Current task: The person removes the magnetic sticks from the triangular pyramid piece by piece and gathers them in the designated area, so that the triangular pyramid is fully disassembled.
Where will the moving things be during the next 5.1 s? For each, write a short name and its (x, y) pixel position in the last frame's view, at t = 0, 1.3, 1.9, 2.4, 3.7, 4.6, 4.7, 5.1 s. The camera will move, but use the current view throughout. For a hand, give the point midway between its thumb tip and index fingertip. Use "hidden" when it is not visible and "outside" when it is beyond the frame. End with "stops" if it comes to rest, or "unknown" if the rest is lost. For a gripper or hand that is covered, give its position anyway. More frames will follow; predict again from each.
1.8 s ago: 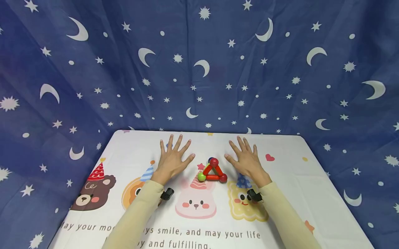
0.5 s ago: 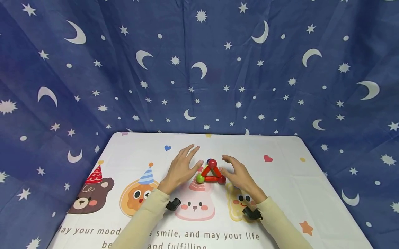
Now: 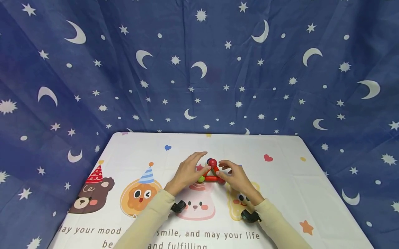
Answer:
red magnetic ball: (213, 163) (212, 163) (209, 161) (202, 158) (189, 165) (192, 166) stops
red magnetic stick: (205, 172) hidden hidden (201, 168) (197, 171) (201, 172) stops
green magnetic ball: (201, 179) (201, 179) (201, 179) (199, 177) (206, 178) (210, 177) stops
red magnetic stick: (211, 179) (211, 179) (211, 179) (209, 176) (215, 173) stops
red magnetic ball: (221, 180) (221, 180) (221, 180) (219, 175) (223, 169) (227, 168) (227, 168) hidden
red magnetic stick: (216, 170) (217, 169) (220, 168) (224, 169) (233, 166) (235, 169) stops
left hand: (208, 160) (213, 164) (210, 161) (203, 158) (189, 166) (192, 167) stops
right hand: (217, 168) (214, 170) (218, 169) (223, 168) (234, 166) (237, 166) (234, 164) (220, 163)

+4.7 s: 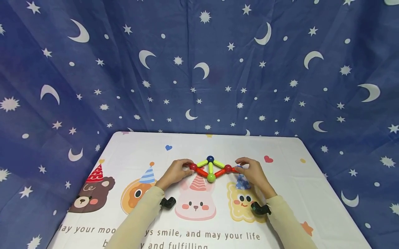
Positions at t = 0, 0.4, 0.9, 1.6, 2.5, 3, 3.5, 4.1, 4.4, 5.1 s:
right hand: (235, 165) (221, 164) (209, 166) (200, 169) (199, 171) (199, 172) (199, 171) (199, 162) stops

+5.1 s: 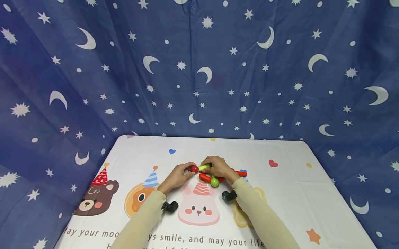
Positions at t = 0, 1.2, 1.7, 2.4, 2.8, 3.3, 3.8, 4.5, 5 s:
red magnetic ball: (194, 169) (187, 159) (182, 151) (185, 150) stops
left hand: (195, 169) (187, 159) (182, 150) (185, 150) (183, 150) (188, 154) (199, 164) (201, 167) (204, 167)
right hand: (201, 169) (202, 168) (201, 167) (201, 168) (201, 167) (203, 166) (204, 166) (208, 163) (209, 163)

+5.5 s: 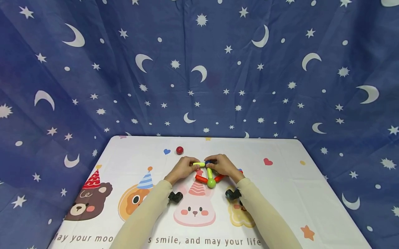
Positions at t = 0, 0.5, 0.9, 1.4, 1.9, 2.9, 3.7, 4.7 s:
yellow-green magnetic stick: (199, 164) (195, 164) (186, 164) (173, 163) (168, 165) stops
left hand: (199, 165) (195, 164) (188, 165) (173, 163) (169, 165) (193, 171) (200, 176) (201, 177)
right hand: (205, 163) (205, 163) (205, 163) (205, 163) (205, 163) (205, 163) (208, 162) (209, 177)

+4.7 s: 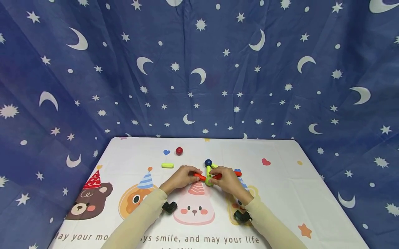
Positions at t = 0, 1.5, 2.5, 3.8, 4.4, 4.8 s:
red magnetic stick: (199, 176) (195, 175) (170, 172) hidden (166, 172) (166, 172)
left hand: (200, 176) (196, 177) (171, 172) (173, 168) (191, 169) (200, 176)

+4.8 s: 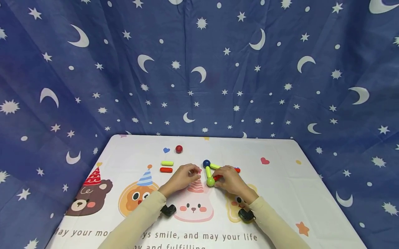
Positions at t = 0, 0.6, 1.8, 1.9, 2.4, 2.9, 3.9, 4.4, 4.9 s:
green magnetic ball: (211, 182) (207, 178) (205, 175) (205, 175) (205, 175) (204, 175) (192, 167) (179, 158) (169, 152)
left hand: (200, 174) (205, 177) (205, 176) (205, 176) (205, 175) (204, 176) (192, 168) (179, 157) (169, 152)
right hand: (212, 181) (210, 176) (211, 171) (211, 169) (206, 170) (206, 169) (208, 166) stops

